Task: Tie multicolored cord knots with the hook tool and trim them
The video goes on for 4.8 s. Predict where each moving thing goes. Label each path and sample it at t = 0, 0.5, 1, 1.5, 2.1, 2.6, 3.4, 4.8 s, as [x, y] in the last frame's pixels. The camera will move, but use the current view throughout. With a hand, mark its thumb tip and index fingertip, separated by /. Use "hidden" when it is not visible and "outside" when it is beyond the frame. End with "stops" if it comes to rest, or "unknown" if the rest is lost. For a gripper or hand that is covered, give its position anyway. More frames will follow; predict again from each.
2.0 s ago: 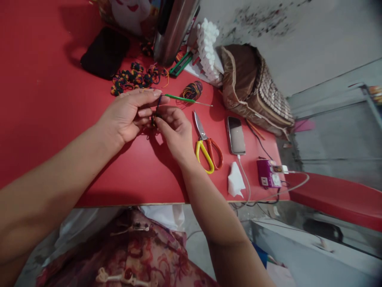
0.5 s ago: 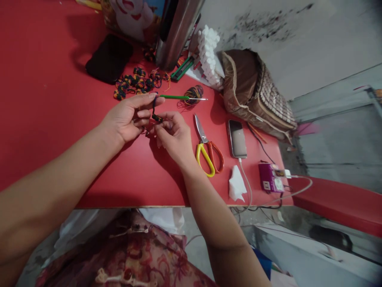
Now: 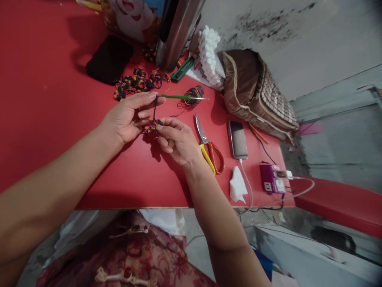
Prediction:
green-handled crochet hook: [178, 97] [180, 95] [182, 101] [184, 116] [194, 117] [208, 123] [166, 143] [178, 124]
multicolored cord knot piece: [153, 127] [150, 128] [154, 132] [160, 125] [156, 135] [152, 126] [149, 130] [160, 122]
left hand: [156, 94]/[151, 97] [160, 93]/[153, 95] [166, 98]/[157, 100] [173, 112]/[168, 110] [172, 117]/[170, 110] [160, 111]/[162, 100] [162, 105]/[163, 93] [173, 112]/[166, 113]
right hand: [152, 126]/[160, 123] [148, 129]/[152, 130] [151, 119]/[157, 130] [178, 101]/[174, 107] [192, 93]/[179, 109] [207, 96]/[198, 126] [152, 126]/[156, 114] [165, 114]/[178, 96]

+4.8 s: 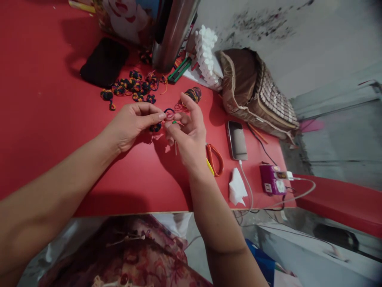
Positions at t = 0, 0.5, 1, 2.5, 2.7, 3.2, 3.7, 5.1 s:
green-handled crochet hook: [175, 128] [177, 141] hidden [175, 149] [175, 151] [175, 151] [175, 150] [175, 146]
multicolored cord knot piece: [156, 126] [165, 124] [166, 125] [163, 119] [163, 118] [167, 121] [166, 120] [172, 122]
left hand: [169, 115]/[162, 117] [168, 132]/[166, 116] [170, 133]/[161, 124] [165, 126]/[165, 113] [163, 123]/[164, 110] [166, 121]/[164, 118] [168, 119]/[162, 119] [172, 128]/[165, 127]
right hand: [161, 118]/[174, 99] [167, 111]/[167, 111] [168, 107]/[174, 122] [160, 120]/[168, 120] [161, 120]/[170, 119] [167, 116]/[173, 119] [165, 117]/[174, 118] [174, 102]/[174, 113]

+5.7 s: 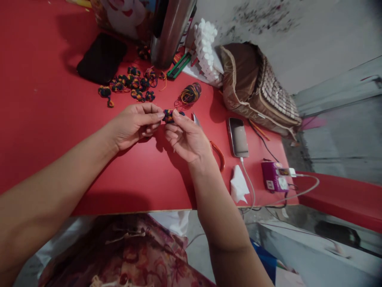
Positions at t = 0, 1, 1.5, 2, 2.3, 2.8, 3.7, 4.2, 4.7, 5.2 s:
green-handled crochet hook: [174, 146] [175, 144] [175, 145] [175, 147] [174, 147] [174, 141] hidden hidden [174, 137] hidden
multicolored cord knot piece: [169, 116] [181, 106] [159, 111] [162, 114] [157, 113] [162, 121] [161, 124] [161, 122] [160, 114] [159, 115]
left hand: [170, 119]/[161, 118] [164, 121]/[167, 122] [163, 118]/[166, 107] [159, 117]/[161, 113] [155, 114]/[157, 105] [167, 119]/[163, 121] [165, 120]/[162, 119] [162, 122]/[160, 120] [162, 121]/[159, 110] [172, 118]/[162, 113]
right hand: [162, 107]/[175, 116] [175, 105]/[181, 116] [160, 121]/[157, 114] [162, 118]/[162, 124] [156, 116]/[164, 125] [170, 102]/[174, 118] [159, 109]/[165, 123] [162, 118]/[164, 126] [175, 108]/[170, 118] [165, 114]/[164, 121]

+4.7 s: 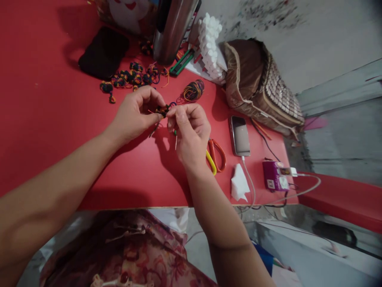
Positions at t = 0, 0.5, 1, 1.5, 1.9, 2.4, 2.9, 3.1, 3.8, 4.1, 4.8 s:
green-handled crochet hook: [176, 134] hidden hidden hidden hidden [176, 145] hidden hidden hidden [176, 146] [176, 144]
multicolored cord knot piece: [162, 111] [161, 111] [161, 114] [159, 106] [161, 105] [173, 110] [170, 113] [169, 115] [167, 113] [167, 113] [163, 114]
left hand: [164, 118]/[162, 106] [174, 115]/[164, 110] [164, 118]/[162, 116] [165, 111]/[160, 108] [161, 106]/[157, 103] [168, 110]/[166, 98] [171, 119]/[166, 103] [172, 121]/[166, 108] [164, 110]/[159, 107] [165, 105]/[162, 110] [164, 107]/[157, 108]
right hand: [178, 104]/[173, 114] [168, 110]/[167, 118] [161, 110]/[165, 122] [167, 108]/[170, 114] [159, 108]/[161, 115] [169, 108]/[176, 113] [171, 104]/[173, 115] [170, 102]/[172, 116] [165, 113]/[171, 112] [165, 112]/[171, 115] [161, 113]/[168, 113]

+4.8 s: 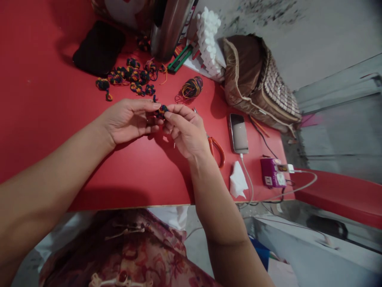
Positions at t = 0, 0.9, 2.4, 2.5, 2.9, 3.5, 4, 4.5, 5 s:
green-handled crochet hook: [174, 143] [175, 138] [175, 141] [174, 139] [174, 133] [174, 143] stops
left hand: [163, 105]/[155, 106] [173, 104]/[158, 106] [169, 110]/[157, 111] [168, 108]/[156, 108] [170, 110]/[162, 108] [173, 103]/[156, 109] [165, 110]/[166, 101] [168, 119]/[169, 105] [164, 120]/[166, 103]
right hand: [159, 111]/[166, 110] [160, 109]/[173, 109] [163, 109]/[167, 108] [164, 108]/[167, 107] [166, 104]/[168, 106] [165, 105]/[171, 112] [168, 102]/[176, 111] [166, 96]/[179, 115] [163, 103]/[172, 113]

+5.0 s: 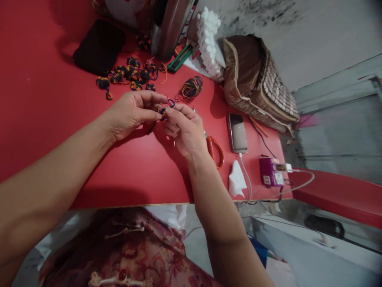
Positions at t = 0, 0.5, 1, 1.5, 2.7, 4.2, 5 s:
multicolored cord knot piece: [164, 114] [167, 118] [166, 120] [166, 120] [151, 125] [146, 118] [141, 129]
left hand: [164, 120]/[166, 103] [166, 123]/[164, 114] [171, 120]/[165, 119] [169, 124]/[166, 116] [161, 115]/[160, 118] [164, 107]/[162, 107] [163, 119]/[164, 122]
right hand: [163, 103]/[171, 113] [171, 100]/[179, 109] [164, 99]/[172, 108] [167, 98]/[174, 108] [156, 113]/[159, 112] [174, 94]/[174, 109] [152, 115]/[155, 112]

